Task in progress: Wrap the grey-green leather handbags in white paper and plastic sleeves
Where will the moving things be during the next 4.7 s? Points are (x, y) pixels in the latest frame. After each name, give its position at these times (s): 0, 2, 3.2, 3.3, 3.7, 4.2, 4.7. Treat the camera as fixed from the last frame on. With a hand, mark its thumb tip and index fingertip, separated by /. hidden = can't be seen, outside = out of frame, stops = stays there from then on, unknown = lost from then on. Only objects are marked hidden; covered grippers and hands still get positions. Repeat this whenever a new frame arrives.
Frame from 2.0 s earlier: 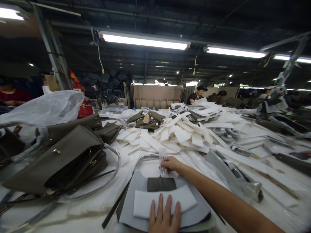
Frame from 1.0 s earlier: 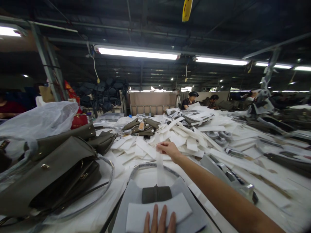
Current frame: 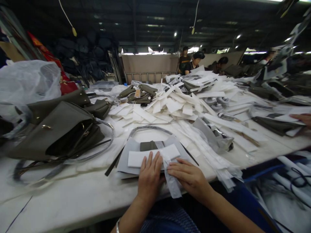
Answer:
translucent plastic strip: (170, 172) (165, 160) (168, 162) (166, 166) (166, 165) (175, 178) (171, 175)
right hand: (176, 175)/(168, 173) (166, 142)/(164, 144) (168, 194)/(165, 185) (167, 191)/(165, 187) (177, 190)/(177, 194) (182, 162)/(176, 156) (160, 144)/(157, 144)

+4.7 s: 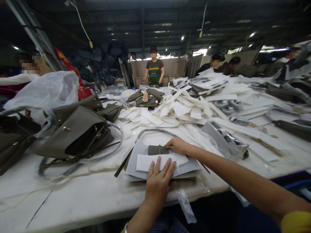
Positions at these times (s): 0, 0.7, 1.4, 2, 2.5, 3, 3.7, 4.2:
left hand: (175, 181)/(175, 163) (175, 180)/(175, 162) (174, 179)/(173, 160) (174, 179)/(174, 161) (173, 178)/(175, 161) (177, 179)/(181, 167) (178, 180)/(183, 170) (178, 181)/(184, 171)
right hand: (167, 148)/(164, 148) (177, 154)/(172, 148) (179, 162)/(174, 154) (193, 165)/(183, 163) (193, 181)/(183, 177) (192, 184)/(182, 177) (171, 150)/(170, 149) (178, 153)/(175, 154)

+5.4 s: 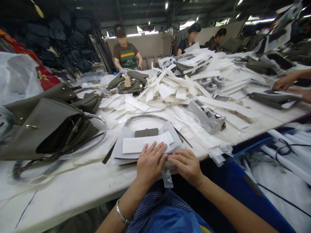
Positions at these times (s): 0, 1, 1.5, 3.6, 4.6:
translucent plastic strip: (166, 155) (172, 158) (170, 154) (167, 144) (167, 143)
left hand: (164, 155)/(167, 145) (162, 154)/(167, 146) (162, 154)/(167, 146) (159, 152)/(166, 143) (159, 153)/(166, 144)
right hand: (173, 160)/(167, 157) (185, 177)/(172, 177) (182, 177)/(169, 178) (207, 105)/(211, 109) (225, 130)/(224, 130)

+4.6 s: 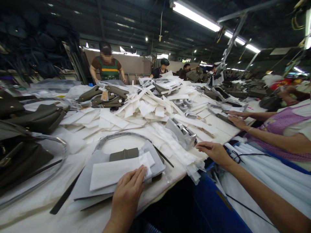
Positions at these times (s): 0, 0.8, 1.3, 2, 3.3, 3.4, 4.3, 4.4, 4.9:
grey-green leather handbag with white padding: (121, 170) (122, 171) (123, 170) (123, 169) (121, 169) (122, 171) (128, 164) (128, 161) (117, 159)
translucent plastic strip: (147, 167) (147, 167) (147, 167) (145, 166) (144, 163) (144, 166) (150, 153) (149, 153) (131, 146)
left hand: (138, 180)/(145, 168) (143, 179)/(145, 169) (145, 180)/(146, 172) (145, 179)/(147, 172) (140, 182)/(146, 170) (140, 182)/(146, 169) (116, 195)/(118, 177) (119, 196)/(118, 177) (98, 195)/(89, 178)
right hand: (197, 147)/(196, 147) (144, 161)/(143, 162) (143, 164)/(141, 160) (140, 157)/(139, 150) (143, 157)/(140, 153) (146, 184)/(141, 164) (151, 183)/(152, 179) (146, 184)/(149, 181) (160, 150)/(157, 146)

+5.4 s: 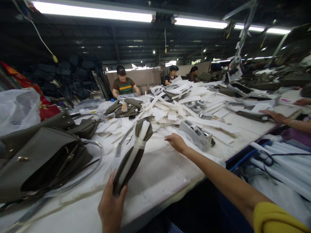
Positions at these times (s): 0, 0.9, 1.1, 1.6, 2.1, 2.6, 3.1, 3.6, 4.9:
grey-green leather handbag with white padding: (131, 155) (109, 151) (108, 151) (111, 152) (108, 150) (113, 150) (116, 151) (135, 150) (142, 152)
translucent plastic strip: (139, 143) (110, 140) (108, 140) (112, 140) (109, 140) (115, 140) (118, 140) (145, 140) (158, 146)
translucent plastic strip: hidden (182, 162) (180, 161) (168, 155) (163, 170) (165, 173) (165, 173) (167, 177) (172, 189)
left hand: (123, 182)/(113, 170) (114, 180)/(99, 175) (114, 180)/(99, 176) (114, 181)/(100, 176) (112, 181)/(98, 177) (114, 181)/(100, 176) (115, 181)/(101, 176) (122, 181)/(116, 168) (130, 172)/(135, 157)
right hand: (166, 140)/(163, 140) (184, 133)/(182, 133) (180, 126)/(179, 127) (159, 116)/(158, 116) (143, 143)/(142, 141) (153, 148)/(145, 150) (152, 142)/(152, 135) (155, 153)/(155, 153) (156, 167)/(152, 169)

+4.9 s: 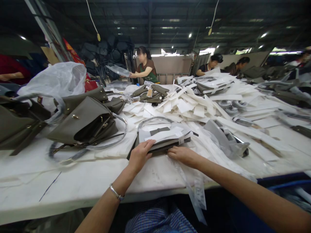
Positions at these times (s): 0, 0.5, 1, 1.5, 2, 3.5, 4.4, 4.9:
grey-green leather handbag with white padding: (163, 138) (162, 139) (163, 137) (162, 137) (164, 132) (170, 151) (171, 151) (173, 150)
translucent plastic strip: (180, 137) (180, 136) (180, 135) (180, 135) (180, 127) (192, 150) stops
translucent plastic strip: (186, 181) (186, 187) (181, 168) (190, 182) (181, 182) (177, 195) (183, 198) (176, 197)
left hand: (149, 152)/(155, 141) (148, 149)/(154, 137) (146, 150)/(154, 138) (148, 150)/(154, 139) (149, 144)/(152, 133) (158, 168)/(164, 160) (157, 170)/(165, 158) (156, 166)/(163, 153)
right hand: (173, 156)/(168, 157) (173, 155)/(168, 158) (175, 157)/(173, 159) (186, 175)/(176, 170) (186, 181)/(175, 174) (178, 186)/(170, 175) (180, 184)/(174, 181) (170, 185)/(172, 172)

